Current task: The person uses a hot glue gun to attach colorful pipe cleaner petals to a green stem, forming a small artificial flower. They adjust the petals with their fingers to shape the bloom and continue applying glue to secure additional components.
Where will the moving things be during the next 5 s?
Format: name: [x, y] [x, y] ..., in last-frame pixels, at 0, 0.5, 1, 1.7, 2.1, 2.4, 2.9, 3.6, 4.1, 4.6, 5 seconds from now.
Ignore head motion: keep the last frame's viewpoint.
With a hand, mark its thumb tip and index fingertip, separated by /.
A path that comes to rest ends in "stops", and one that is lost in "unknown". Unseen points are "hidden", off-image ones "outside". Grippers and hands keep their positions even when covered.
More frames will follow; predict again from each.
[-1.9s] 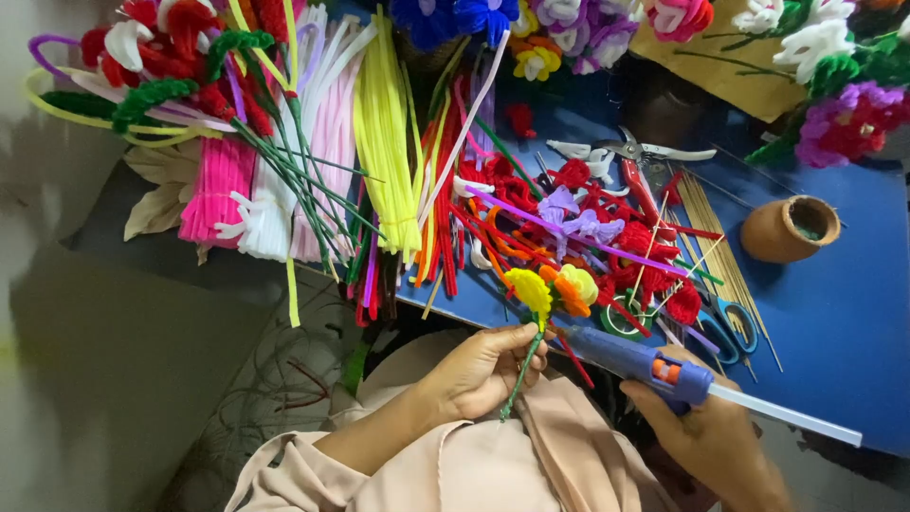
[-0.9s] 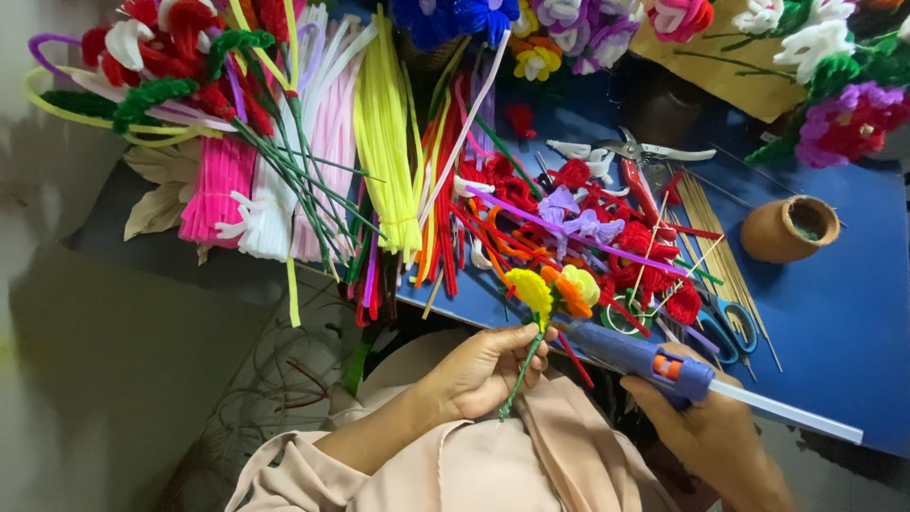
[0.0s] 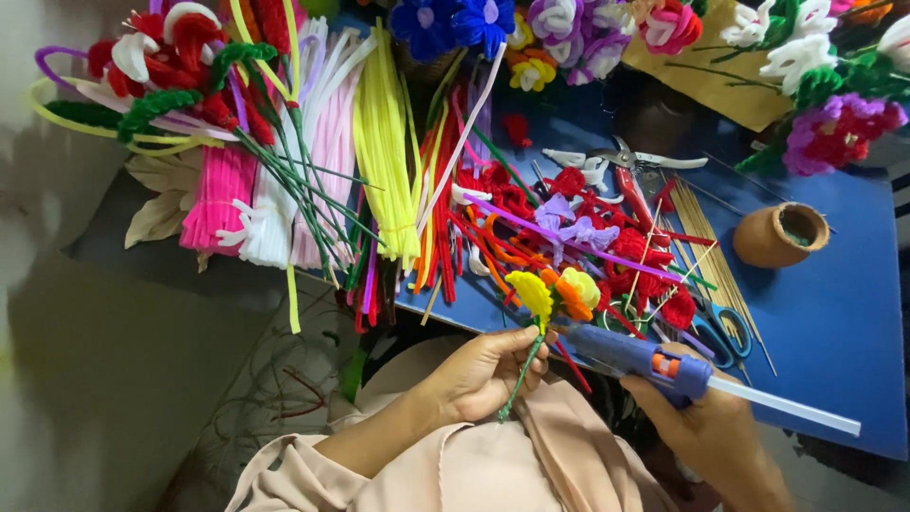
blue hot glue gun: [647, 360] [648, 361] [648, 359] [647, 360] [650, 371] [650, 373] [648, 375] [658, 376] [649, 371] [660, 369] [648, 371]
right hand: [632, 387]/[646, 356] [630, 384]/[641, 369] [634, 385]/[649, 358] [627, 383]/[643, 377] stops

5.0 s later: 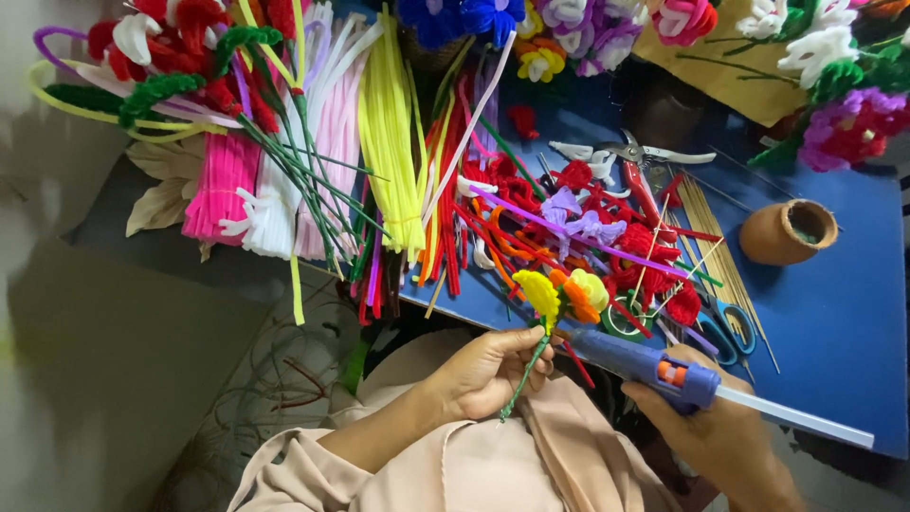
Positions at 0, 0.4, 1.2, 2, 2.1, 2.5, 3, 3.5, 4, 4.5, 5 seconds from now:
blue hot glue gun: [654, 368] [675, 367] [657, 364] [687, 367] [692, 369] [677, 368] [663, 374] [663, 374] [662, 368] [663, 373] [662, 381]
right hand: [630, 389]/[647, 380] [647, 387]/[659, 379] [627, 381]/[650, 384] [657, 382]/[665, 384] [655, 380]/[658, 381] [648, 383]/[649, 385] [637, 386]/[649, 394] [638, 383]/[652, 395] [640, 379]/[648, 387] [638, 382]/[657, 395] [638, 392]/[658, 398]

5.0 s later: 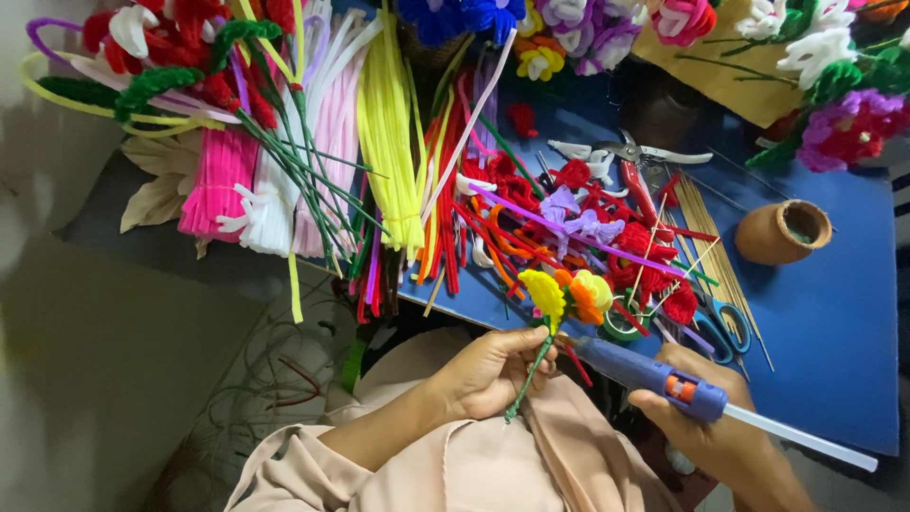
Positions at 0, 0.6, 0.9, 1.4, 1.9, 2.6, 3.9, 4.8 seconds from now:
blue hot glue gun: [660, 380] [654, 385] [670, 388] [656, 387] [671, 381] [662, 382] [672, 375] [735, 410]
right hand: [636, 390]/[656, 396] [626, 399]/[654, 401] [643, 404]/[651, 389] [625, 400]/[647, 400] [643, 397]/[654, 392] [635, 395]/[648, 394] [647, 386]/[655, 390] [713, 422]/[692, 413]

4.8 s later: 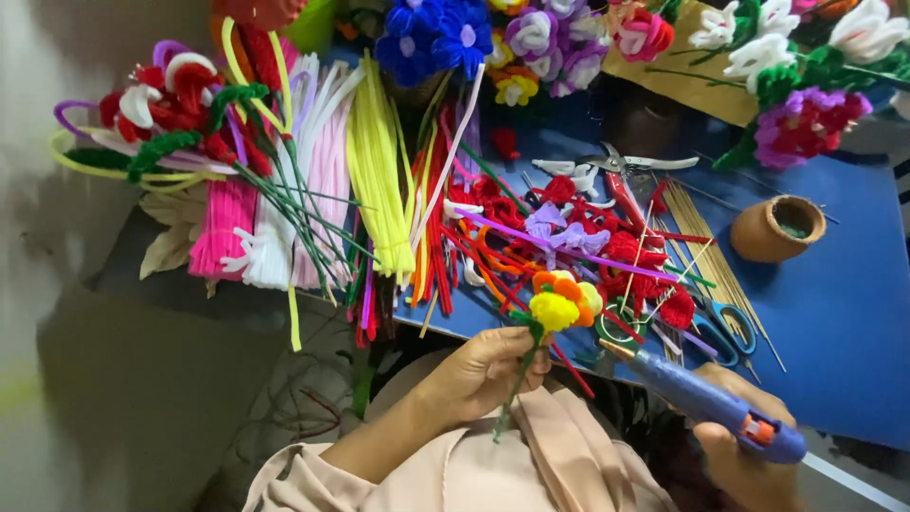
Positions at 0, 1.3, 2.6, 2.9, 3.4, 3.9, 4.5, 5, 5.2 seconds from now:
blue hot glue gun: [725, 410] [684, 375] [643, 366] [647, 361] [638, 349] [690, 361] [647, 350] stops
yellow and orange pipe cleaner flower with green stem: [549, 321] [590, 307] [585, 311] [581, 299] [556, 276] [561, 296] [551, 299] stops
left hand: [533, 338]/[549, 336] [602, 337]/[608, 307] [607, 344]/[608, 333] [601, 335]/[612, 322] [570, 309]/[572, 307] [564, 323]/[566, 327] [560, 328]/[558, 328] stops
right hand: [700, 422]/[687, 415] [615, 370]/[603, 349] [587, 367]/[589, 359] [594, 364]/[601, 356] [604, 354]/[575, 358] [672, 371]/[664, 372] [627, 365]/[662, 380] stops

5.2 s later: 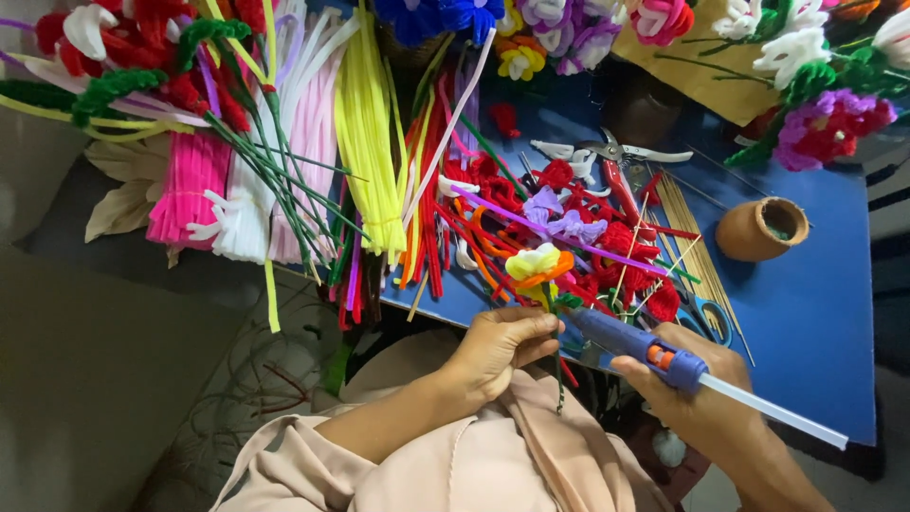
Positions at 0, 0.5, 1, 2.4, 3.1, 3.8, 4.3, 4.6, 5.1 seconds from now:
blue hot glue gun: [641, 347] [636, 349] [638, 347] [627, 356] [733, 341] [671, 342] [678, 338] [661, 359] [657, 361]
right hand: [620, 362]/[653, 376] [613, 367]/[655, 373] [616, 366]/[635, 359] [603, 368]/[651, 373] [741, 364]/[693, 352] [697, 369]/[629, 360] [716, 361]/[637, 354] [670, 391]/[629, 386] [644, 388]/[622, 391]

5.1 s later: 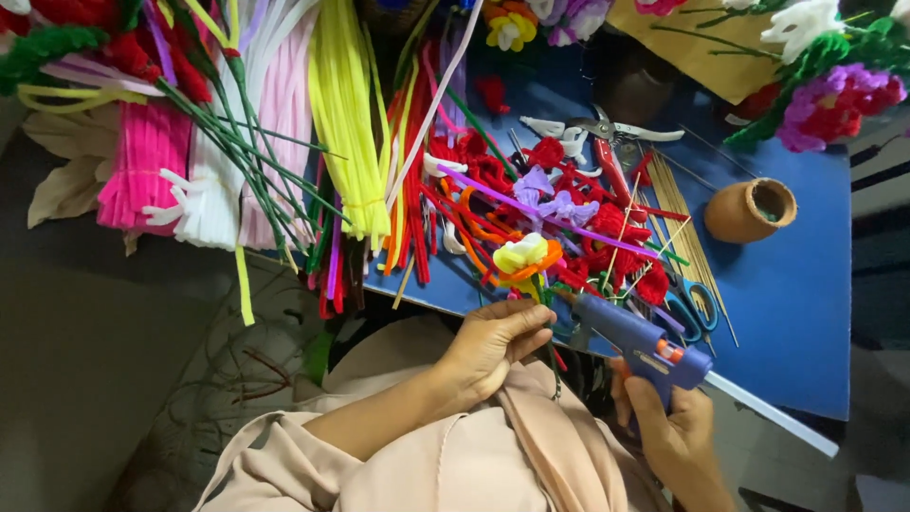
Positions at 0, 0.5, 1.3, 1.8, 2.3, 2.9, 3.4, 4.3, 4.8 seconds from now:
blue hot glue gun: [647, 347] [641, 364] [641, 364] [656, 355] [643, 360] [636, 364] [643, 368] [656, 377] [654, 372]
yellow and orange pipe cleaner flower with green stem: [533, 276] [535, 274] [534, 275] [533, 275] [532, 277] [533, 275] [540, 276] [550, 285] [549, 278]
left hand: [543, 310]/[542, 308] [544, 310]/[544, 307] [546, 312]/[546, 308] [545, 310]/[543, 306] [543, 311]/[544, 307] [544, 310]/[544, 306] [548, 314]/[548, 307] [557, 323]/[559, 312] [555, 317]/[555, 310]
right hand: [633, 375]/[611, 377] [617, 388]/[617, 414] [617, 391]/[616, 408] [635, 389]/[625, 416] [628, 390]/[614, 383] [619, 396]/[616, 408] [630, 398]/[619, 385] [630, 396]/[634, 406] [633, 394]/[624, 388]

